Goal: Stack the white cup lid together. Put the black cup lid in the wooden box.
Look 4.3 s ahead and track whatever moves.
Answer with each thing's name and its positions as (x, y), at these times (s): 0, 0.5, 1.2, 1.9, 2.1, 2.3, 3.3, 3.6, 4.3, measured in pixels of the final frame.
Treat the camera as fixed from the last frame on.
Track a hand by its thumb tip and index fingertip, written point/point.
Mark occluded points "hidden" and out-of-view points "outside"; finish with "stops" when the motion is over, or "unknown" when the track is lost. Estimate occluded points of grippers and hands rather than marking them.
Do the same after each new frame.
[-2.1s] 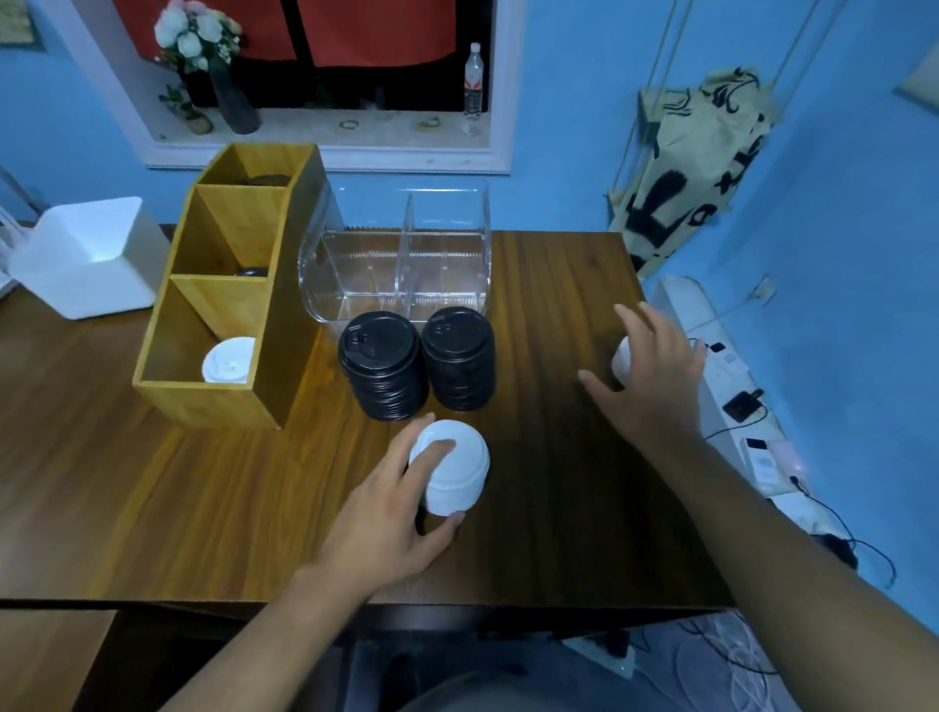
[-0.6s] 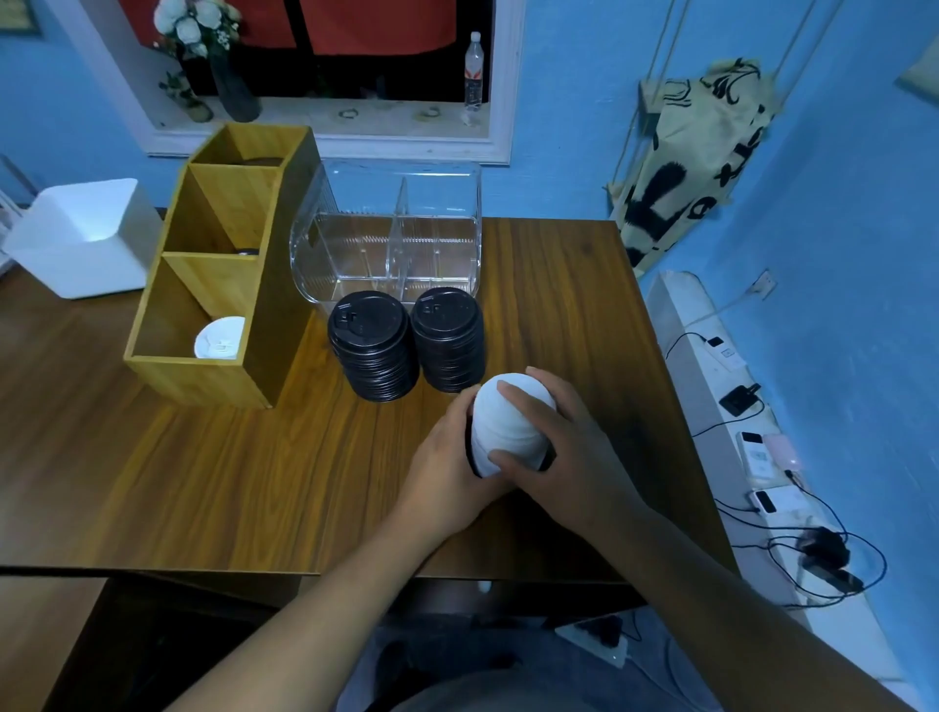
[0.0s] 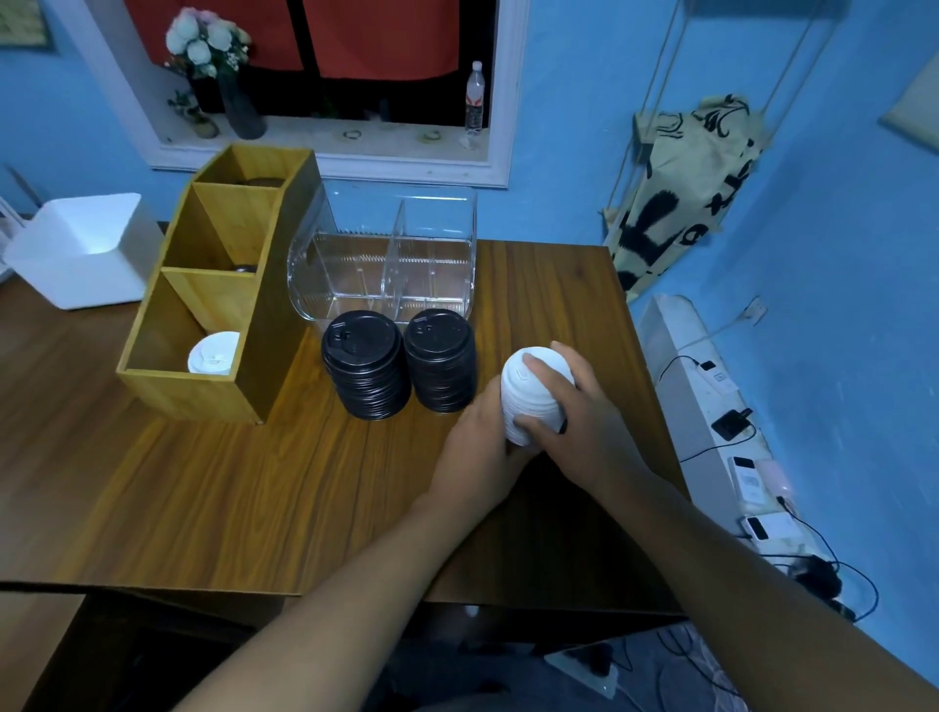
stack of white cup lids: (530, 417) (515, 391) (485, 385) (485, 385) (485, 385) (485, 385) hidden hidden hidden
stack of white cup lids: (536, 382) (526, 354) (471, 339) stops
stack of black cup lids: (365, 364) (365, 364) (359, 360) (317, 340) (259, 230) (209, 110) (244, 138) (240, 142) (234, 139)
left hand: (545, 443)/(520, 373) (453, 461)/(435, 416) (391, 403)/(342, 351) (350, 398)/(297, 333) (294, 298)/(232, 226) (240, 181)/(176, 112) (246, 180)/(226, 125) (249, 174)/(204, 90) (243, 166)/(207, 88)
right hand: (522, 415)/(530, 357) (498, 399)/(524, 325) (374, 384)/(358, 327) (320, 361)/(305, 282) (262, 250)/(239, 162) (218, 134)/(197, 42) (245, 155)/(222, 93) (245, 155)/(216, 100) (235, 142)/(222, 97)

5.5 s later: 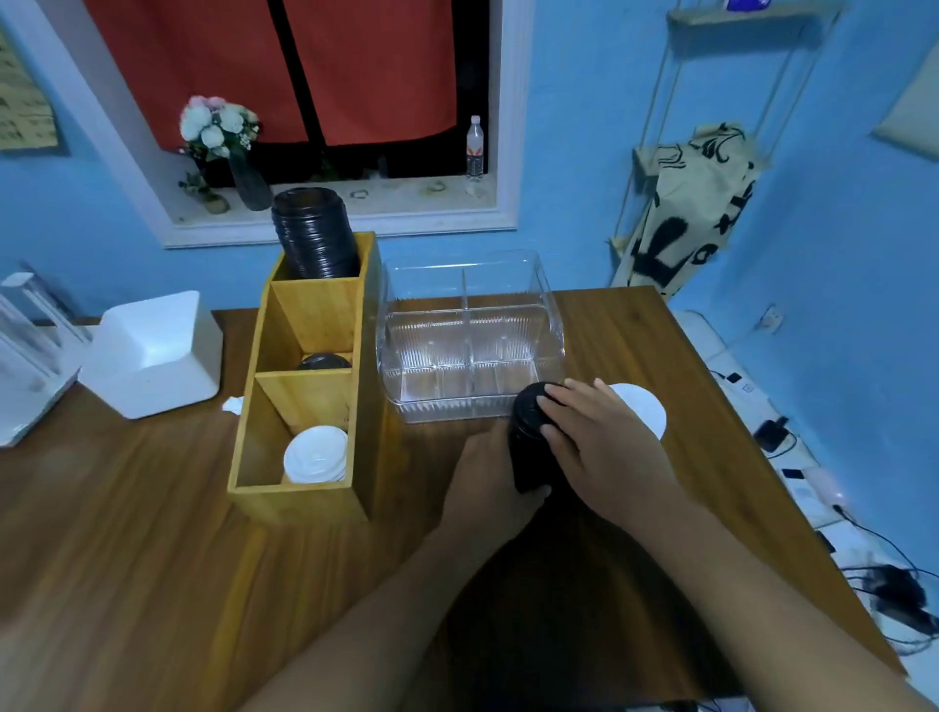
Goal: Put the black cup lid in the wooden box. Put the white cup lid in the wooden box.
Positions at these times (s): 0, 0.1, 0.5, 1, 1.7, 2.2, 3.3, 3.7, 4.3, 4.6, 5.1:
stack of white cup lids: hidden hidden hidden hidden hidden hidden (644, 470) (640, 477) (272, 488) (219, 477) (232, 489)
stack of white cup lids: (638, 413) (638, 413) (638, 413) (638, 413) (638, 413) (638, 413) (621, 420) (616, 424) (337, 376) (286, 392) (291, 413)
stack of black cup lids: (537, 436) (541, 437) (530, 446) (313, 313) (303, 327) (310, 335) (318, 333) stops
left hand: (550, 486)/(530, 427) (564, 488)/(532, 426) (551, 491)/(525, 429) (362, 366)/(305, 309) (323, 353)/(267, 284) (311, 354)/(287, 307) (625, 497)/(587, 429) (631, 488)/(591, 432) (377, 445)/(314, 380) (329, 454)/(263, 407) (315, 463)/(258, 402)
right hand: (550, 424)/(542, 400) (548, 433)/(543, 406) (534, 453)/(526, 409) (342, 324)/(320, 265) (316, 333)/(294, 302) (318, 341)/(301, 311) (642, 453)/(635, 407) (624, 463)/(624, 415) (364, 417)/(346, 362) (314, 420)/(294, 375) (317, 438)/(294, 405)

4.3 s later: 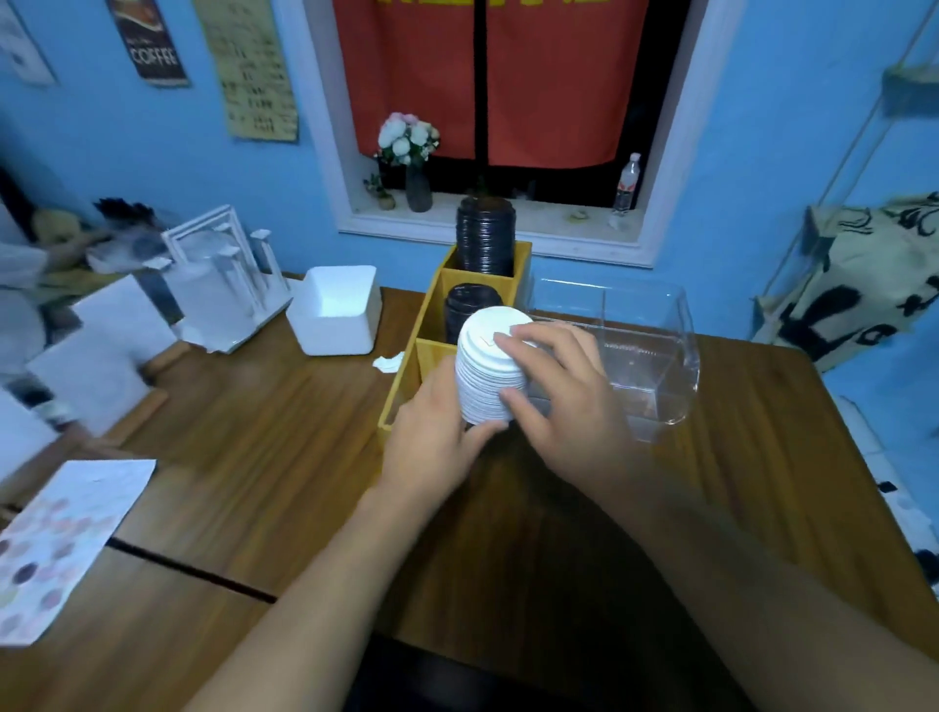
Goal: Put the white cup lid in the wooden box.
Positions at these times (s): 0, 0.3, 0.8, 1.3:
stack of white cup lids: (489, 393) (441, 397) (443, 416) (448, 416)
stack of white cup lids: (494, 349) (442, 356) (438, 375) (443, 377)
left hand: (510, 416)/(473, 350) (461, 417)/(419, 365) (446, 422)/(412, 361) (451, 420)/(417, 376)
right hand: (510, 388)/(508, 339) (460, 384)/(454, 343) (455, 401)/(443, 370) (470, 403)/(454, 362)

